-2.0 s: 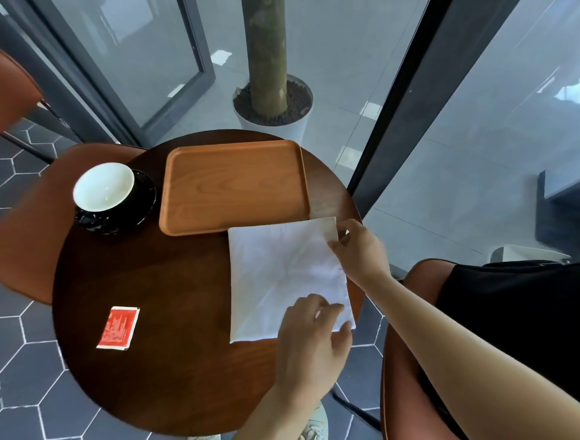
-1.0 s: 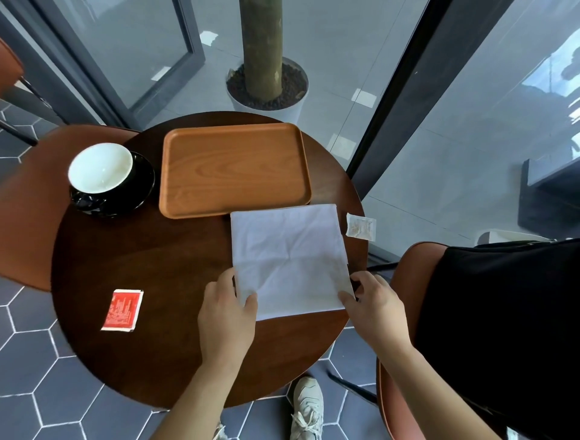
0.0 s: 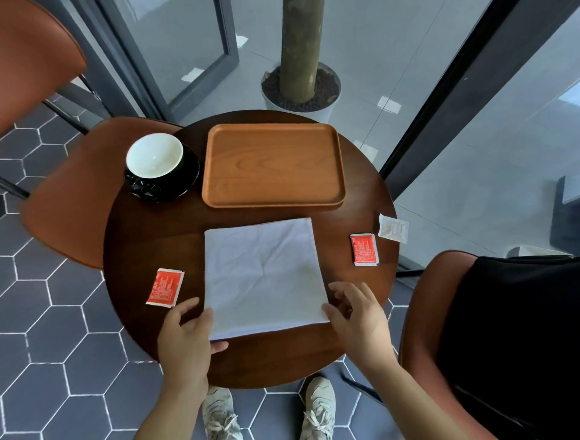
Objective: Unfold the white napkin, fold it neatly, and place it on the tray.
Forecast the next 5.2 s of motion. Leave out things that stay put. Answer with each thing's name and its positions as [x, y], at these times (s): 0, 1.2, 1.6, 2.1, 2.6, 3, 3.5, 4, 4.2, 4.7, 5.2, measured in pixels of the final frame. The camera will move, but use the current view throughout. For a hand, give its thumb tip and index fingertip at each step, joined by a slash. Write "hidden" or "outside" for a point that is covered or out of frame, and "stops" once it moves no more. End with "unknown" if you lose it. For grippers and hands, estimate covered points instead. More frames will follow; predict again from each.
white cloth napkin: [264, 278] [241, 284] [245, 273] [245, 266] [254, 261] [251, 265] [254, 265] [239, 266] stops
left hand: [211, 310]/[200, 298] [192, 315]/[200, 303] [196, 287]/[199, 277] [192, 272]/[194, 276] [229, 273]/[219, 248] [245, 275]/[223, 244] [245, 274]/[223, 243] [203, 297]/[181, 289] [200, 288]/[181, 289] [202, 287]/[205, 284] [197, 280]/[198, 274]
right hand: [323, 306]/[328, 287] [317, 282]/[316, 277] [305, 247]/[303, 241] [290, 228]/[290, 227] [287, 232]/[285, 217] [271, 254]/[272, 224] [270, 254]/[271, 225] [243, 254]/[244, 230] [238, 254]/[237, 234] [230, 246]/[230, 227] [236, 272]/[236, 249]

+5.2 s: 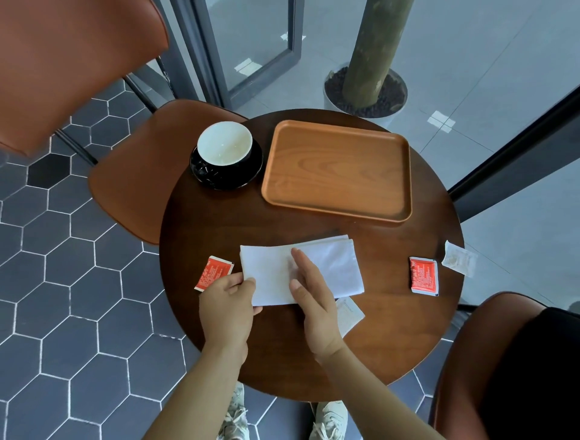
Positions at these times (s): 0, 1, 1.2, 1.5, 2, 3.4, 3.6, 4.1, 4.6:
white cloth napkin: [295, 270] [328, 254] [337, 257] [344, 262] [341, 262] [342, 261] [341, 257] [340, 223] [306, 214]
left hand: [249, 275]/[250, 270] [354, 271]/[352, 263] [343, 277]/[342, 266] [342, 271]/[332, 239] [347, 274]/[328, 237] [321, 259]/[326, 245] [320, 245]/[325, 229] [329, 246]/[321, 228] [286, 229]/[284, 207]
right hand: [293, 276]/[293, 251] [349, 242]/[349, 252] [362, 247]/[359, 251] [364, 255]/[360, 251] [353, 262]/[349, 235] [357, 251]/[353, 222] [363, 251]/[360, 241] [360, 238]/[361, 234] [324, 235]/[329, 232]

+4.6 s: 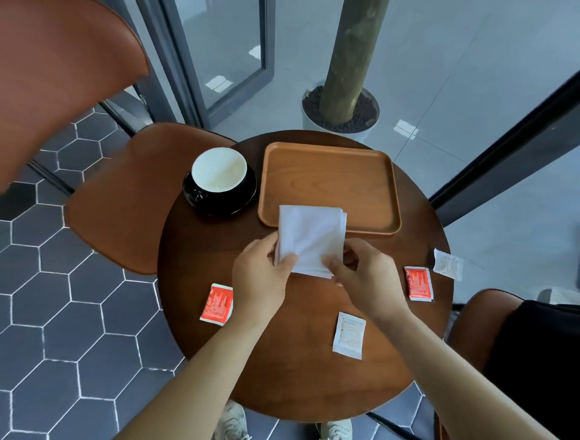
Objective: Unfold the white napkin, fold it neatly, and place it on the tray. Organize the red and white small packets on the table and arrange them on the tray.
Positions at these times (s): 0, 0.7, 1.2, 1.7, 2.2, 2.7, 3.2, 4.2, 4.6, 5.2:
white cloth napkin: [311, 238] [305, 184] [302, 185] [294, 170] [293, 160] [293, 160] [293, 164] stops
red packet: [217, 304] [217, 304] [217, 304] [217, 304] [217, 304] [217, 304] [217, 304] [235, 298] [289, 301] [301, 300]
red packet: [419, 283] [419, 283] [419, 283] hidden hidden hidden hidden [413, 279] [344, 295] [328, 286]
white and brown sugar packet: [448, 265] [448, 265] [448, 265] [448, 265] [448, 265] [448, 265] [448, 265] [445, 263] [368, 269] [368, 271]
left hand: [291, 253]/[286, 231] [293, 189]/[285, 176] [291, 209]/[289, 204] [279, 194]/[284, 189] [282, 178]/[286, 170] [285, 185]/[286, 175] [280, 208]/[277, 197] [274, 313]/[254, 279] [315, 316]/[298, 281] [312, 330]/[294, 289]
right hand: [328, 255]/[332, 252] [319, 192]/[325, 187] [321, 206]/[320, 198] [314, 197]/[311, 190] [310, 187]/[308, 178] [309, 185]/[307, 176] [318, 201]/[315, 181] [399, 279]/[418, 254] [347, 302]/[358, 268] [336, 328]/[353, 291]

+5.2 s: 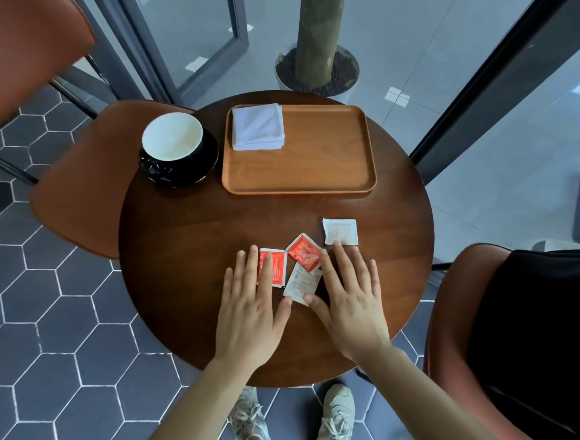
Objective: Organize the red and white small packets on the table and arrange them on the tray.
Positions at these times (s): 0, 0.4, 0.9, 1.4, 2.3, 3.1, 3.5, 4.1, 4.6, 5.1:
red packet: [273, 268] [274, 267] [273, 270] [273, 269] [256, 248] [247, 238] [248, 238] [242, 240] [237, 240] [236, 241]
red packet: [305, 252] [305, 252] [305, 252] [305, 252] [292, 237] [293, 235] [293, 233] [257, 232] [254, 231] [247, 236]
white and brown sugar packet: [341, 231] [340, 230] [331, 238] [331, 261] hidden hidden [329, 262] stops
left hand: [285, 297]/[264, 257] [277, 289]/[266, 270] [260, 287]/[255, 269] [267, 289]/[260, 269] [249, 256]/[250, 254] [241, 250]/[227, 230] [240, 247]/[231, 230] [233, 247]/[224, 228] [217, 249]/[213, 225] [229, 246]/[219, 232]
right hand: [310, 292]/[328, 253] [325, 261]/[340, 234] [334, 247]/[336, 246] [341, 255]/[341, 247] [306, 230]/[303, 227] [299, 245]/[296, 223] [299, 239]/[299, 221] [254, 220]/[248, 201] [252, 226]/[264, 219] [245, 235]/[257, 225]

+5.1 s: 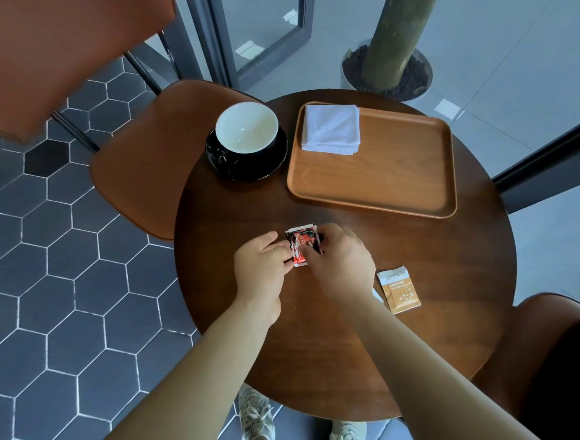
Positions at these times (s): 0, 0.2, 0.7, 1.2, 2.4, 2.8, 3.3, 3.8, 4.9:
red packet: [304, 244] [307, 243] [312, 243] [319, 237] [310, 178] stops
white and brown sugar packet: [377, 295] [377, 295] [377, 295] [377, 295] [377, 295] [377, 295] [377, 295] [377, 295] [353, 286]
left hand: [287, 252]/[276, 234] [296, 244]/[282, 233] [302, 236]/[300, 227] [306, 227]/[307, 217] [292, 221]/[274, 197] [291, 221]/[273, 198] [291, 221]/[273, 198] [290, 226]/[275, 202] [335, 316]/[339, 304]
right hand: [304, 243]/[317, 234] [307, 243]/[317, 232] [322, 237]/[326, 231] [328, 230]/[328, 229] [319, 169]/[320, 175] [315, 166]/[317, 174] [327, 171]/[328, 167] [386, 246]/[385, 240] [408, 280]/[411, 282]

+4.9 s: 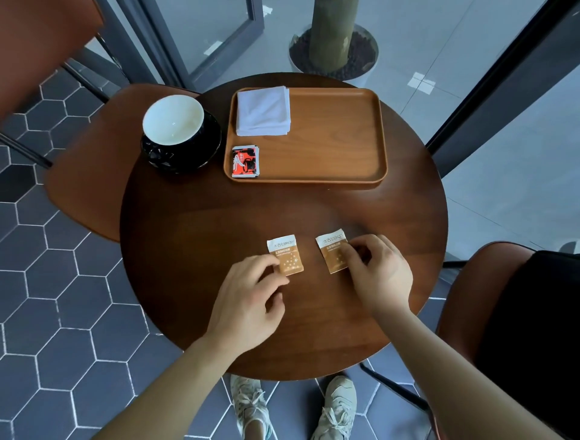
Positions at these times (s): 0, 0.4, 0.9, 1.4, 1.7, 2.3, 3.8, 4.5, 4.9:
white and brown sugar packet: [334, 250] [331, 251] [311, 249] [292, 255] [281, 255] [278, 252] [272, 158] stops
left hand: [278, 287]/[280, 275] [284, 276]/[279, 260] [276, 273]/[271, 255] [264, 270]/[263, 256] [264, 275]/[263, 258] [261, 269]/[260, 256] [242, 212]/[231, 191] [244, 173]/[242, 167] [242, 174]/[244, 169]
right hand: [343, 243]/[348, 246] [332, 248]/[347, 245] [317, 243]/[326, 245] [300, 247]/[305, 243] [291, 245]/[299, 241] [285, 244]/[291, 245] [284, 148]/[294, 146] [281, 155]/[287, 156] [281, 157]/[287, 158]

